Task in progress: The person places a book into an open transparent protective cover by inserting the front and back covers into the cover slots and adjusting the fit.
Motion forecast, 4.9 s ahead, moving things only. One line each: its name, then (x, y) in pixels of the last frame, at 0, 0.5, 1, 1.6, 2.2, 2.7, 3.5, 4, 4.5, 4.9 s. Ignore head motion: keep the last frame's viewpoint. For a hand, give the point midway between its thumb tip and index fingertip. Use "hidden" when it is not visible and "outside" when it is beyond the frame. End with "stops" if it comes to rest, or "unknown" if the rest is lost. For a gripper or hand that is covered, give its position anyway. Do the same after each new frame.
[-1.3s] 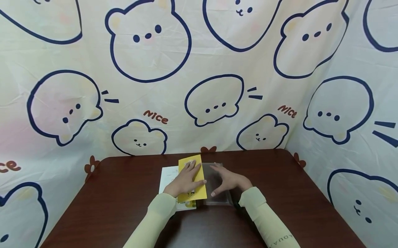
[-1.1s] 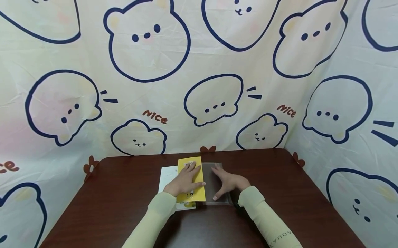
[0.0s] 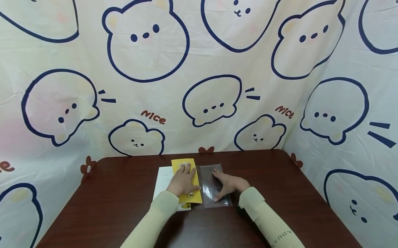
left hand: (194, 178) (195, 178) (198, 179) (198, 180) (195, 178) (192, 175) (195, 181) (197, 186) stops

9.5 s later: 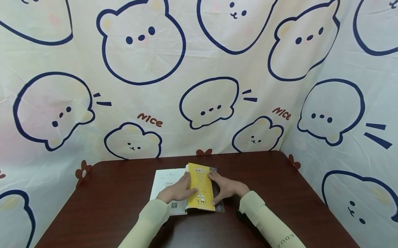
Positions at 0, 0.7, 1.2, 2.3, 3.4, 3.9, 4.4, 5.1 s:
transparent plastic book cover: (216, 189) (212, 189) (208, 190) hidden (207, 190) (207, 190) (208, 189) (208, 186)
left hand: (189, 180) (191, 182) (194, 185) (191, 187) (196, 190) (199, 191) (199, 190) (196, 188)

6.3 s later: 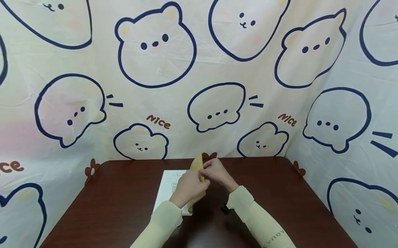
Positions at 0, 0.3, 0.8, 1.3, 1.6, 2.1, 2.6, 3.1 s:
yellow book: (181, 189) (177, 190) (179, 191) (176, 190) (176, 190) (178, 193) (187, 193) (200, 192)
transparent plastic book cover: (198, 182) (192, 185) (185, 186) (176, 188) (176, 190) (178, 193) (187, 193) (200, 192)
left hand: (199, 185) (191, 182) (172, 183) (159, 191) (155, 198) (162, 193) (183, 199) (195, 198)
right hand: (197, 173) (188, 169) (184, 170) (174, 189) (173, 194) unknown

